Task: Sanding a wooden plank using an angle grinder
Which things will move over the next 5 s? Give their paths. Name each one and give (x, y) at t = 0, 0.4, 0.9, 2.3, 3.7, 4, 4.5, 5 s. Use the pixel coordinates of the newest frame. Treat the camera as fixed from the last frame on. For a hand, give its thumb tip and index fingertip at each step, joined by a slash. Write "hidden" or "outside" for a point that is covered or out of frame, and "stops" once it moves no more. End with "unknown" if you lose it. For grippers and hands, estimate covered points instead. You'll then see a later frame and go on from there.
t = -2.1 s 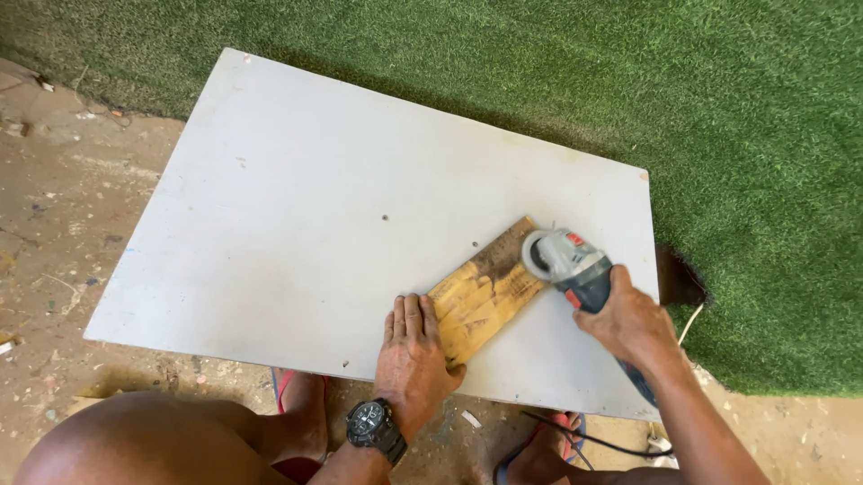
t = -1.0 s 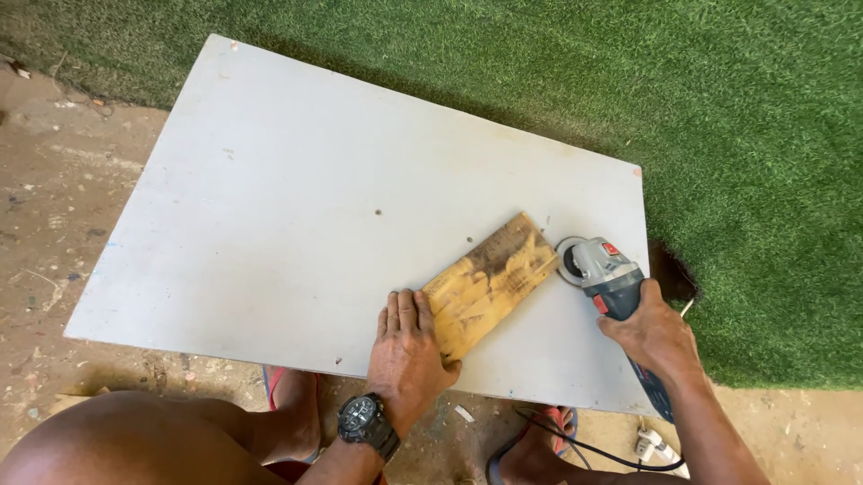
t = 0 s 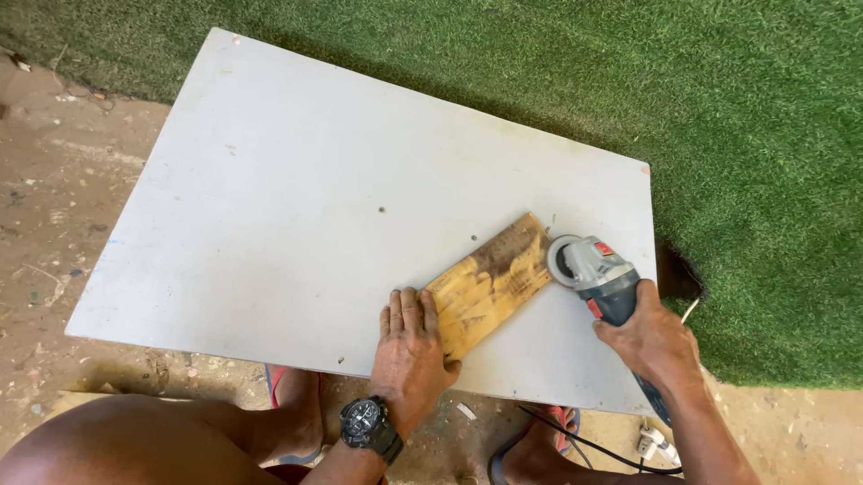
angle grinder: (614, 294) (608, 289) (594, 280) (595, 298) (561, 305) (565, 294) (574, 276) (564, 291)
left hand: (456, 360)/(423, 291) (457, 359)/(427, 290) (457, 361)/(425, 290) (458, 360)/(427, 290) (458, 364)/(423, 287) (456, 362)/(428, 318) (455, 362)/(428, 341) (452, 362)/(428, 341)
right hand: (597, 327)/(636, 298) (590, 322)/(628, 292) (578, 314)/(616, 276) (577, 334)/(613, 295) (552, 344)/(582, 304) (555, 335)/(586, 294) (564, 312)/(602, 274) (551, 330)/(585, 286)

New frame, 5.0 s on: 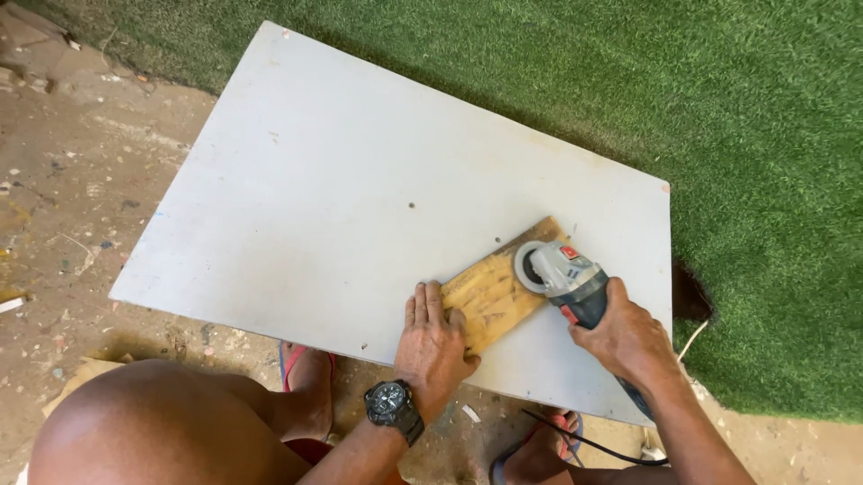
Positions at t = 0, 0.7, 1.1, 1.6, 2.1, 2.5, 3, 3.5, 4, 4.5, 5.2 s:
angle grinder: (584, 296) (590, 286) (575, 272) (562, 284) (579, 274) (596, 270) (593, 269) (606, 254) (639, 263) (591, 290) (609, 279)
left hand: (471, 356)/(449, 333) (472, 357)/(448, 330) (473, 357)/(449, 328) (473, 356)/(449, 329) (473, 354)/(449, 333) (474, 355)/(449, 330) (473, 354)/(457, 295) (474, 356)/(459, 304) (473, 355)/(460, 302) (473, 356)/(459, 301) (474, 356)/(456, 318)
right hand: (570, 332)/(604, 293) (574, 322)/(610, 283) (570, 312)/(598, 267) (555, 325)/(583, 278) (573, 312)/(600, 268) (585, 305)/(618, 263) (584, 307)/(617, 263) (593, 285)/(627, 254) (618, 290)/(660, 266) (581, 326)/(613, 284) (598, 315)/(633, 276)

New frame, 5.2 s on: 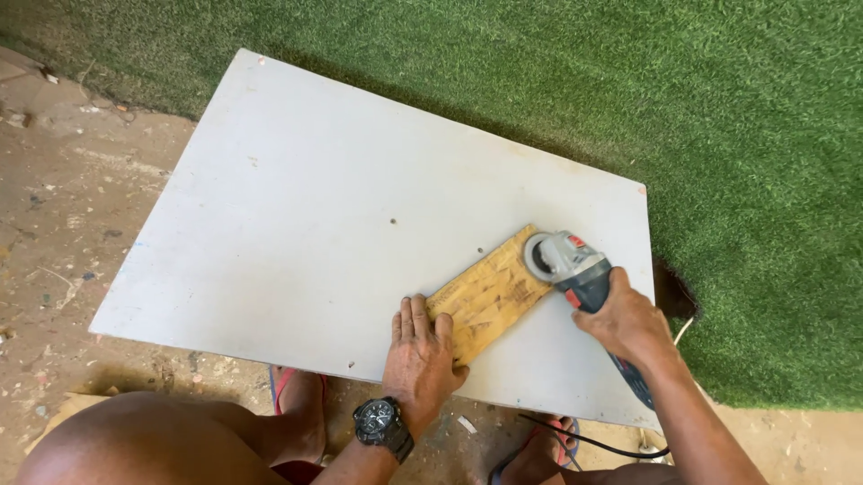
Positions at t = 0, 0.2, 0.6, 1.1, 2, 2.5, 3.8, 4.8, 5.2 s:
wooden plank: (487, 295) (487, 293) (487, 291) (487, 294) (486, 290) (483, 291) (485, 290) (517, 320) (476, 316)
angle grinder: (588, 284) (564, 302) (588, 269) (569, 278) (575, 256) (550, 276) (603, 318) (707, 333) (714, 362)
left hand: (460, 367)/(440, 331) (461, 365)/(438, 329) (460, 363)/(437, 329) (458, 365)/(436, 337) (456, 363)/(435, 341) (458, 363)/(434, 339) (458, 362)/(430, 336) (459, 364)/(435, 334) (369, 341)/(387, 336)
right hand: (579, 320)/(611, 280) (554, 340)/(581, 295) (575, 298)/(609, 265) (560, 315)/(590, 274) (565, 290)/(593, 253) (544, 313)/(569, 267) (593, 349)/(623, 321) (686, 335)/(699, 302) (703, 367)/(696, 339)

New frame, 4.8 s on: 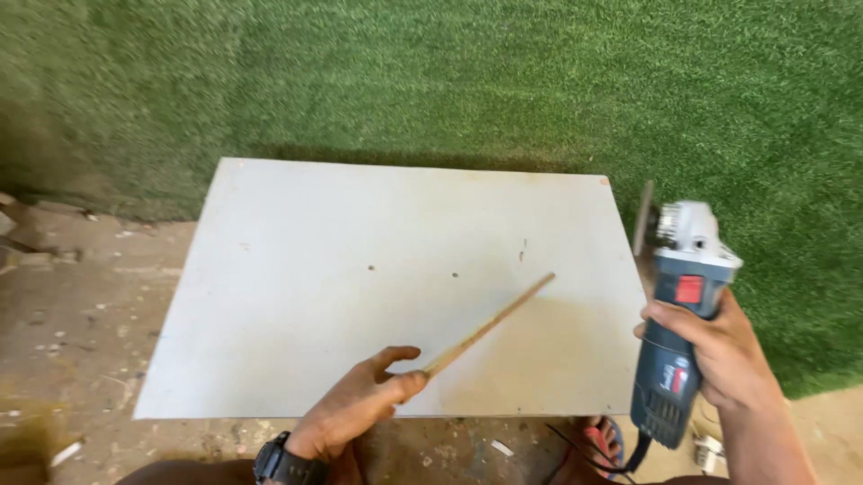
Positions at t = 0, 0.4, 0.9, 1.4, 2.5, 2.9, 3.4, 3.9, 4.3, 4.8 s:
wooden plank: (483, 329) (455, 332) (444, 335) (467, 319) (484, 309) (492, 304) (491, 301) (469, 319) (439, 339) (438, 335)
angle grinder: (681, 310) (699, 337) (673, 343) (600, 380) (570, 374) (549, 407) (560, 406) (568, 364) (561, 349) (538, 374)
left hand: (421, 376)/(419, 354) (350, 369)/(381, 363) (396, 380)/(386, 363) (422, 363)/(431, 327) (437, 353)/(452, 318) (429, 356)/(452, 318) (436, 346)/(456, 317) (422, 362)/(436, 334) (387, 390)/(406, 353) (375, 397)/(398, 350)
right hand: (656, 316)/(671, 280) (684, 344)/(681, 318) (660, 348)/(653, 328) (574, 409)/(579, 346) (547, 401)/(574, 360) (530, 444)/(556, 394) (533, 442)/(563, 397) (547, 394)/(573, 357) (541, 379)/(569, 346) (525, 417)/(543, 373)

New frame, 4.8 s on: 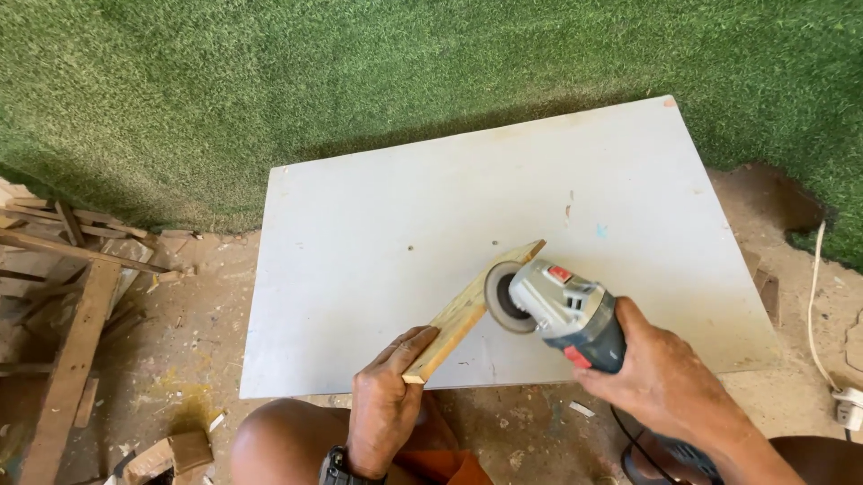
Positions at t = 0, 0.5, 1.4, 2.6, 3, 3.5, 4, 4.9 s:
angle grinder: (591, 334) (636, 287) (631, 287) (604, 317) (583, 340) (627, 289) (584, 344) (578, 387)
left hand: (420, 375)/(433, 331) (426, 368)/(429, 339) (415, 374)/(431, 332) (426, 360)/(427, 324) (420, 366)/(431, 325) (419, 370)/(433, 327) (422, 363)/(435, 324) (419, 319)/(435, 297)
right hand: (580, 380)/(598, 332) (615, 318)/(647, 281) (613, 316)/(647, 281) (583, 364)/(605, 306) (575, 387)/(594, 335) (603, 319)/(636, 285) (567, 388)/(587, 341) (572, 441)/(590, 378)

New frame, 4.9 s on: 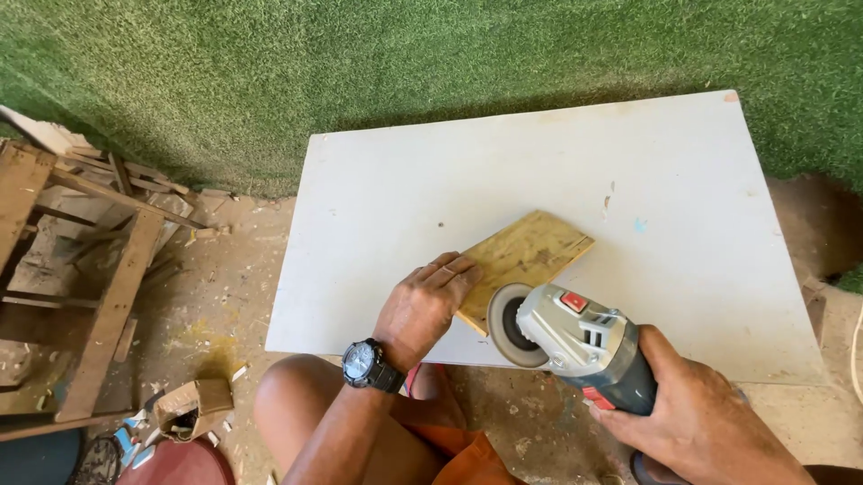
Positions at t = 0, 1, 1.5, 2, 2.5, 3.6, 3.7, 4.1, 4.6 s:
wooden plank: (514, 269) (507, 275) (501, 285) (500, 280) (500, 271) (532, 273) (533, 275) (529, 287) (517, 306)
angle grinder: (615, 368) (652, 303) (651, 294) (606, 344) (582, 378) (584, 356) (588, 353) (612, 323) (629, 313)
left hand: (456, 288)/(474, 266) (453, 299)/(473, 273) (447, 311)/(466, 284) (439, 306)/(459, 279) (442, 306)/(460, 279) (500, 352)/(501, 347) (499, 350)/(502, 340) (500, 347)/(502, 344) (489, 364)/(492, 359)
right hand: (605, 420)/(628, 360) (637, 338)/(661, 298) (636, 327)/(664, 287) (602, 389)/(624, 344) (578, 422)/(597, 372) (571, 398)/(601, 343) (571, 391)/(608, 347) (594, 361)/(629, 313) (607, 348)/(641, 305)

